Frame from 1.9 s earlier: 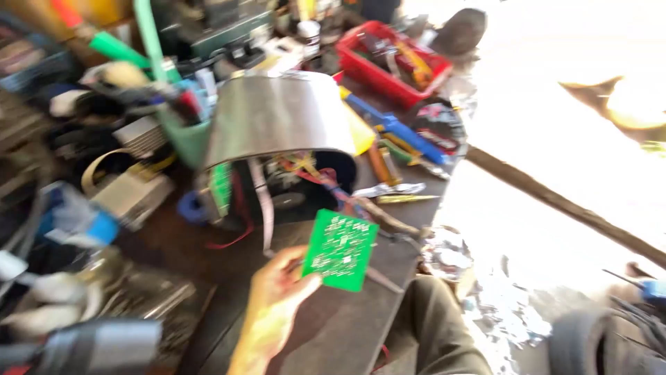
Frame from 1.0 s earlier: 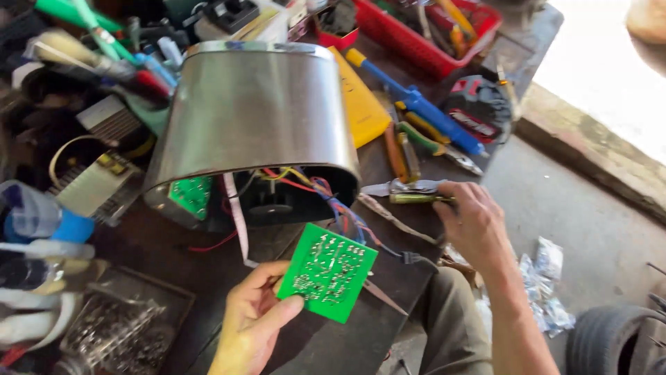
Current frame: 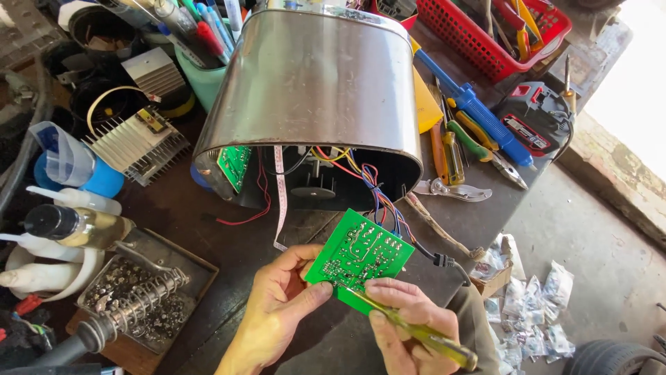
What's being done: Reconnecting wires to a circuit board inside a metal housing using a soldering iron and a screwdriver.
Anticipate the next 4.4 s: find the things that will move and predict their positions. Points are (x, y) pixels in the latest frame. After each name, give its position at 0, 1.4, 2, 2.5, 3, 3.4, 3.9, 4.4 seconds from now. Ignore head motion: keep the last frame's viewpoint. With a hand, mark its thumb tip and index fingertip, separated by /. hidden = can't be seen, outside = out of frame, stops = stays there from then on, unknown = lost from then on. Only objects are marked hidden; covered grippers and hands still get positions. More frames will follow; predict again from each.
right hand: (376, 310)/(383, 301) (362, 297)/(384, 307) (363, 302)/(392, 312) (364, 302)/(395, 315) (365, 306)/(396, 317) (364, 305)/(398, 320) (365, 301)/(400, 322) (373, 304)/(403, 313)

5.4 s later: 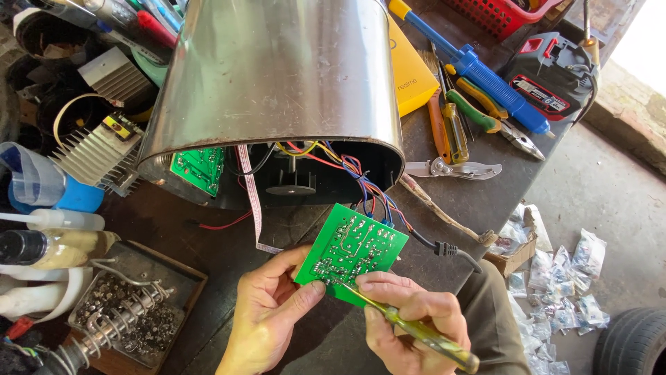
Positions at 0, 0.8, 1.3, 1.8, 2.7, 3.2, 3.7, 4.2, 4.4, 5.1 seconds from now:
translucent yellow-green tester screwdriver: (412, 326) (522, 202) (484, 156) (492, 145) (485, 149) stops
metal tweezers: hidden (407, 291) (407, 291) (407, 291) (407, 291) (436, 311) outside outside outside outside
left hand: (324, 289)/(323, 253) (284, 298)/(293, 253) outside/(263, 356) outside outside outside outside outside/(314, 361) outside/(312, 366) outside/(316, 366)
right hand: (370, 310)/(401, 319) (514, 216)/(521, 195) (474, 180)/(488, 154) (494, 163)/(501, 141) (448, 309)/(464, 291) (467, 347)/(475, 345) outside (376, 323)/(382, 321) (374, 321)/(379, 320) (372, 315)/(375, 314)

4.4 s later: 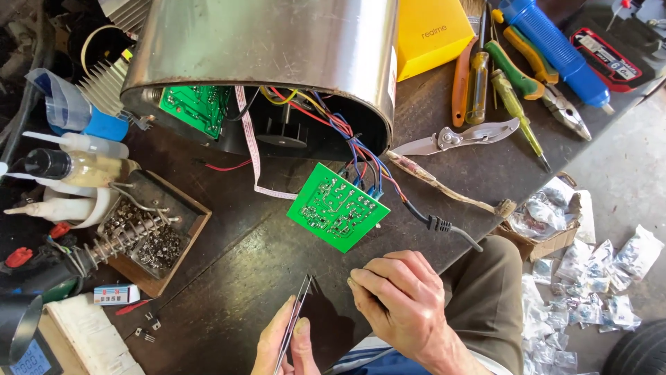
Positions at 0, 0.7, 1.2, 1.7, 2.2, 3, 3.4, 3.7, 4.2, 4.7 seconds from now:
metal tweezers: (293, 321) (301, 320) (300, 320) (297, 320) (293, 320) (282, 315) stops

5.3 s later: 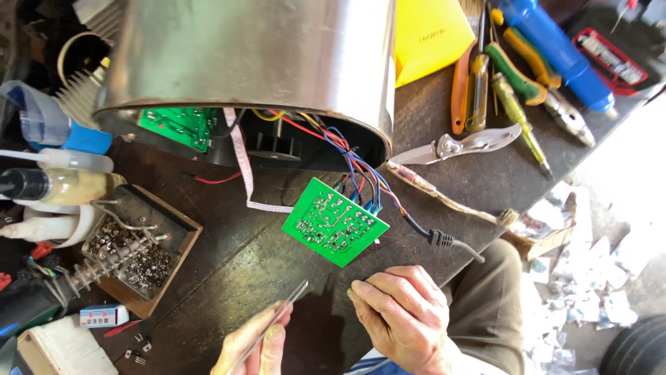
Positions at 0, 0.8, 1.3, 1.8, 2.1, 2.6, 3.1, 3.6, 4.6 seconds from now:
metal tweezers: (271, 324) (255, 279) (264, 271) (264, 271) (260, 276) (254, 302) (259, 302) (261, 300) (266, 300)
left hand: (279, 330)/(273, 308) (271, 280)/(264, 262) (276, 275)/(265, 257) (277, 274)/(264, 257) (272, 278)/(261, 262) (261, 296)/(259, 280) (266, 294)/(262, 279) (267, 297)/(262, 278) (271, 298)/(266, 281)
right hand: (351, 290)/(357, 285) (365, 260)/(385, 230) (354, 240)/(382, 208) stops

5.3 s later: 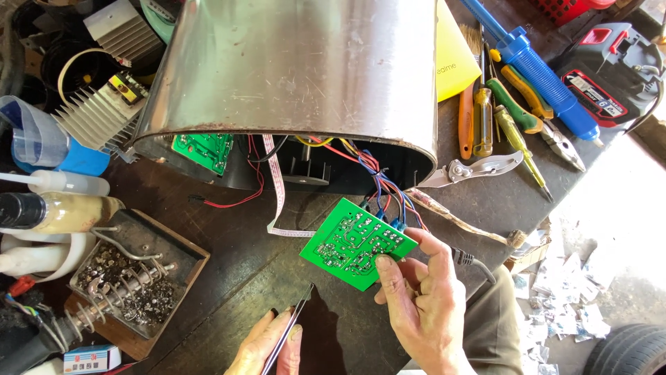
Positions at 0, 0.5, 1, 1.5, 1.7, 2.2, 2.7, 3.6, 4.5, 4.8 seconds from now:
metal tweezers: (287, 331) (284, 330) (299, 311) (299, 309) (295, 310) (297, 307) (292, 309) (302, 302) stops
left hand: (296, 339)/(287, 316) (288, 335)/(284, 315) (306, 313)/(298, 297) (305, 311)/(296, 296) (302, 312)/(291, 297) (304, 310)/(293, 294) (299, 312)/(287, 297) (310, 300)/(301, 290) stops
right hand: (383, 266)/(405, 236) (384, 281)/(422, 238) (572, 239)/(571, 239) (631, 139)/outside (635, 147)/outside (603, 173)/(646, 178) (579, 217)/(610, 222) (541, 235)/(569, 238) stops

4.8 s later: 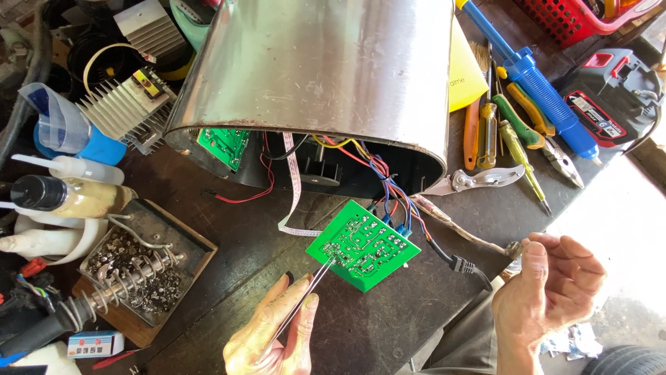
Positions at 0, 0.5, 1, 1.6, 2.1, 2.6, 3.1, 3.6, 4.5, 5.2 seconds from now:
metal tweezers: (303, 296) (301, 299) (304, 299) (308, 260) (304, 286) (297, 306) (295, 308) (289, 314) stops
wooden-handled soldering iron: (664, 70) (664, 70) (664, 70) (664, 70) outside outside (470, 337) (420, 325) (375, 318) (375, 312)
left hand: (311, 295)/(302, 284) (310, 294)/(302, 285) (311, 294)/(303, 285) (347, 266)/(350, 241) (310, 295)/(309, 271) (306, 293)/(298, 284) (309, 294)/(300, 287) (306, 299)/(294, 290) (303, 294)/(292, 287) (304, 294)/(293, 288)
right hand: (535, 244)/(565, 246) (539, 244)/(569, 244) (551, 233)/(576, 231) outside (659, 124)/(665, 80) outside outside/(425, 353) outside/(422, 369) (371, 322)/(374, 314) (368, 319)/(374, 305)

